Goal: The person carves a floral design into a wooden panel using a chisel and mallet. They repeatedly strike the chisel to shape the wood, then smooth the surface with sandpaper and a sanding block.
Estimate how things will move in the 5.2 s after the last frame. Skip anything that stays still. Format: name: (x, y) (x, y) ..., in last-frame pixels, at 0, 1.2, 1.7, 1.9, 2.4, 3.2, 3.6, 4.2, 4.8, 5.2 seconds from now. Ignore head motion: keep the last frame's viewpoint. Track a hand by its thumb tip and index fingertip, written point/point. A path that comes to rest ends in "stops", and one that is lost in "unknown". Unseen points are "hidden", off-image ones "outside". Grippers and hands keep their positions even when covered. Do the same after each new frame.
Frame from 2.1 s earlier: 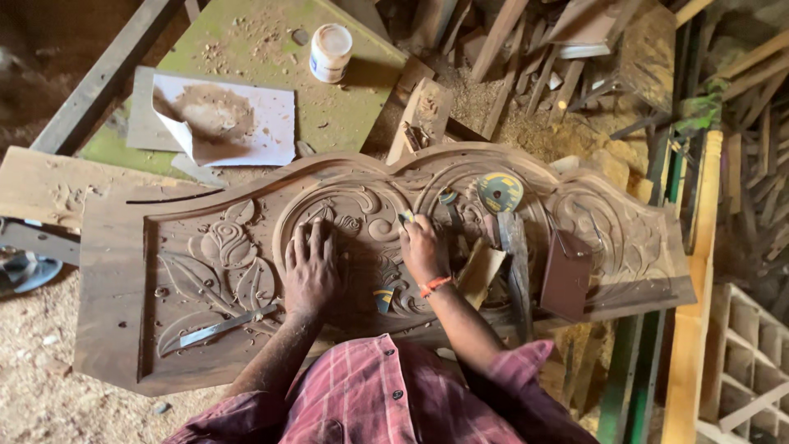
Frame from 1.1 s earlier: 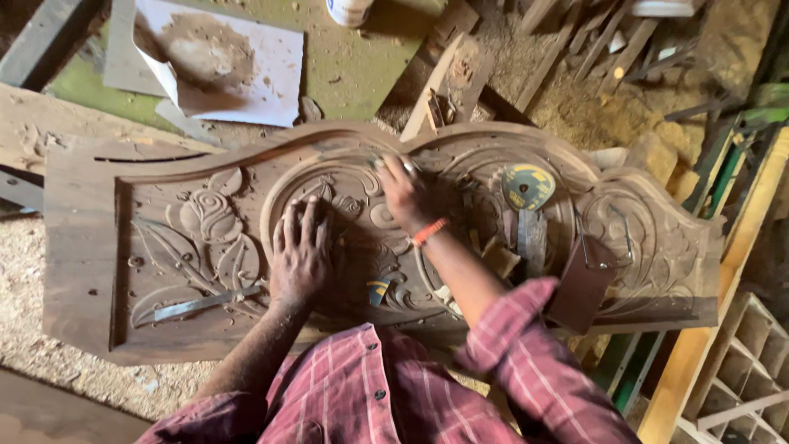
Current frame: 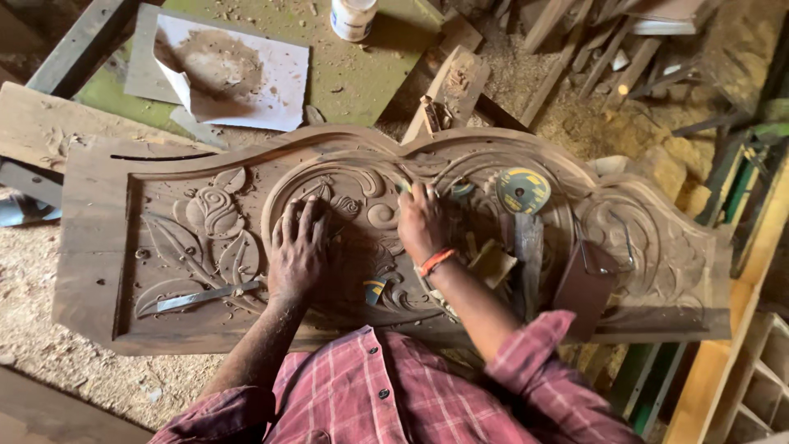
green and yellow abrasive disc fragment: (404, 186) (407, 205) (382, 154) (396, 168) (385, 159) (369, 154) (388, 163) (403, 179) (409, 216) (414, 240)
right hand: (400, 201)/(401, 196) (405, 212)/(403, 203) (388, 174)/(382, 159) (400, 184)/(390, 165) (382, 174)/(373, 155) (366, 163)/(353, 151) (389, 176)/(382, 165) (398, 193)/(399, 180) (388, 190)/(392, 179) (411, 247)/(407, 250)

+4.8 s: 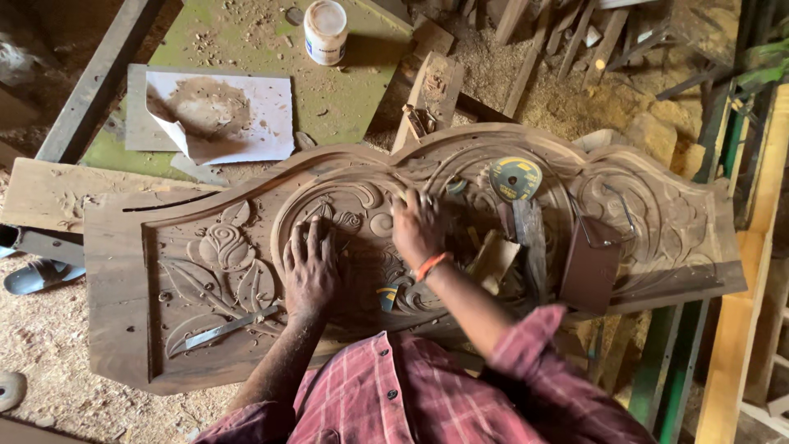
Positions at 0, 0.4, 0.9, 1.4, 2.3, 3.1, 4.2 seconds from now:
folded tan sandpaper: (493, 261) (493, 261) (493, 261) (493, 261) (509, 258) (496, 273) (480, 270)
green and yellow abrasive disc fragment: (413, 226) (420, 247) (413, 277) (418, 278) (420, 293) stops
thin dark carving chisel: hidden hidden hidden (370, 276) (405, 308) stops
left hand: (343, 251)/(328, 227) (346, 249)/(327, 223) (348, 270)/(332, 239) (348, 322)/(330, 292) (491, 307)/(477, 275) (474, 310)/(469, 283) (473, 295)/(461, 295)
right hand: (390, 206)/(392, 195) (421, 256)/(418, 259) (426, 307)/(424, 294) (442, 308)/(446, 284) (515, 284)/(515, 254) (495, 286)/(484, 285) (483, 293)/(474, 283)

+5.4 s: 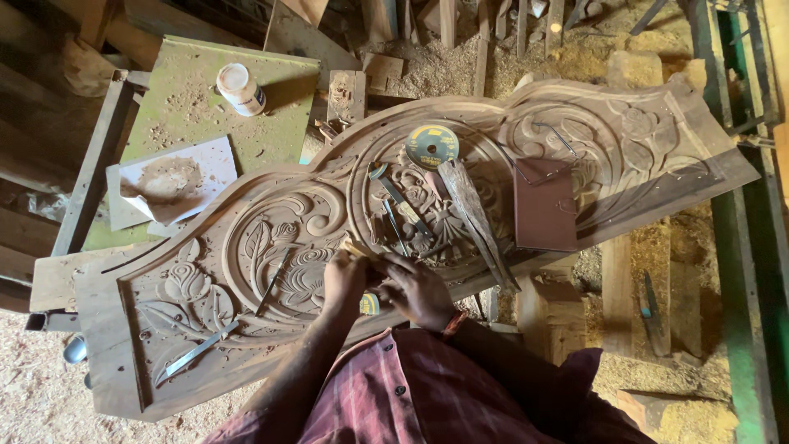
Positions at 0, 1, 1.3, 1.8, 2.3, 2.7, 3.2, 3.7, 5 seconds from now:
folded tan sandpaper: (362, 253) (396, 273) (400, 273) (443, 272) (403, 273) (306, 201) (308, 192) (305, 219) (237, 259)
thin dark carving chisel: (272, 281) (272, 281) (272, 281) (272, 281) (272, 281) (258, 285) (215, 298) (172, 279) (163, 283)
left hand: (365, 254)/(371, 259) (362, 275)/(366, 274) (369, 286)/(375, 274) (398, 292)/(401, 291) (356, 293)/(341, 286) (285, 303)/(284, 298) (248, 318)/(245, 309) (211, 304)/(203, 294) (208, 296)/(204, 300)
right hand: (388, 282)/(382, 263) (415, 283)/(411, 267) (419, 273)/(417, 268) (407, 294)/(399, 282) (374, 290)/(372, 283) (305, 207)/(302, 203) (308, 205)/(306, 199) (303, 223)/(305, 216) (243, 266)/(241, 258)

